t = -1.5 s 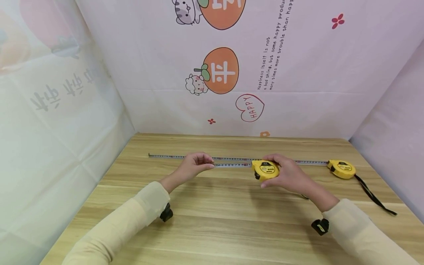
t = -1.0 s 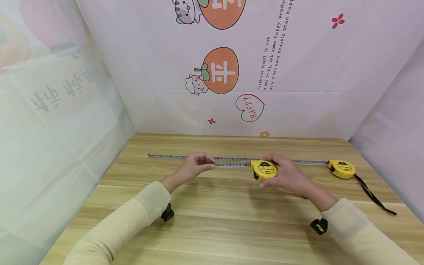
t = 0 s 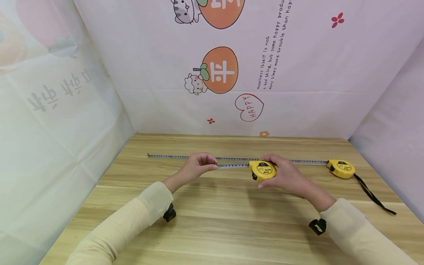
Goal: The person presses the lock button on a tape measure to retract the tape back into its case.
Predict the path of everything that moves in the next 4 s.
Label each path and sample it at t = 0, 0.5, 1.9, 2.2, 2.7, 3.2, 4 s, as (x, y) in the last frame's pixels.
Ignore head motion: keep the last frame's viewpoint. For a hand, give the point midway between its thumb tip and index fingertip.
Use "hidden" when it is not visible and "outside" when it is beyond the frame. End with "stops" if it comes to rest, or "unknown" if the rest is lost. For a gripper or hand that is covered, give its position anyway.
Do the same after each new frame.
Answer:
left hand: (220, 166) (222, 165) (226, 167) (227, 167) (229, 167) (231, 167) (233, 167)

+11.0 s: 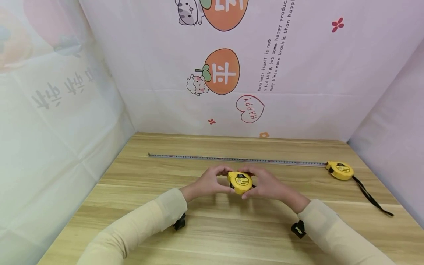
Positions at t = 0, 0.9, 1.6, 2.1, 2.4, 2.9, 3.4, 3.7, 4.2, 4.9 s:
yellow tape measure: (240, 182) (238, 185) (235, 187) (235, 188) stops
left hand: (239, 183) (237, 186) (235, 188) (235, 189) (234, 190) (234, 190) (233, 191) (233, 190) (233, 189) (223, 180)
right hand: (243, 184) (240, 188) (238, 190) (237, 191) (237, 191) (236, 192) (236, 191) (236, 191) (238, 189) (249, 181)

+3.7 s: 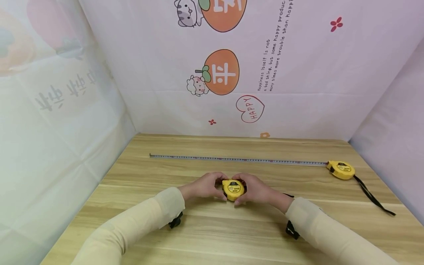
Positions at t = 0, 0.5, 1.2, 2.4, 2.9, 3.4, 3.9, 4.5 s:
left hand: (233, 190) (233, 189) (223, 179) (173, 157) (159, 153) (154, 153) stops
right hand: (236, 191) (238, 189) (249, 181) (304, 163) (321, 160) (336, 159) (338, 164) (337, 167)

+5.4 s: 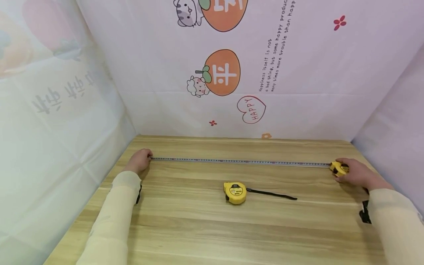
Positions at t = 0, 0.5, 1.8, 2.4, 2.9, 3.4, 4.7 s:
yellow tape measure: (341, 169) (340, 169) (347, 161) (348, 157) (351, 154) (354, 151) (356, 150)
left hand: (155, 157) (155, 157) (150, 151) (145, 148) (141, 145) (139, 142) (133, 139)
right hand: (340, 170) (341, 169) (346, 161) (347, 156) (350, 153) (354, 151) (350, 149)

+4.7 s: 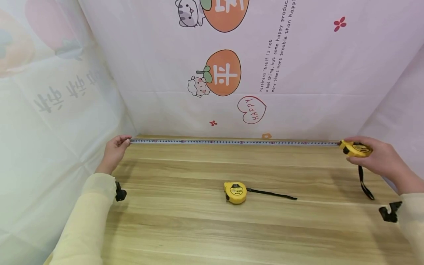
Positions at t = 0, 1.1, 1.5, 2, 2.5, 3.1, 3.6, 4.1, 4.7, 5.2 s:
right hand: (349, 149) (347, 159) (348, 162) (347, 152) (345, 152) (347, 151) stops

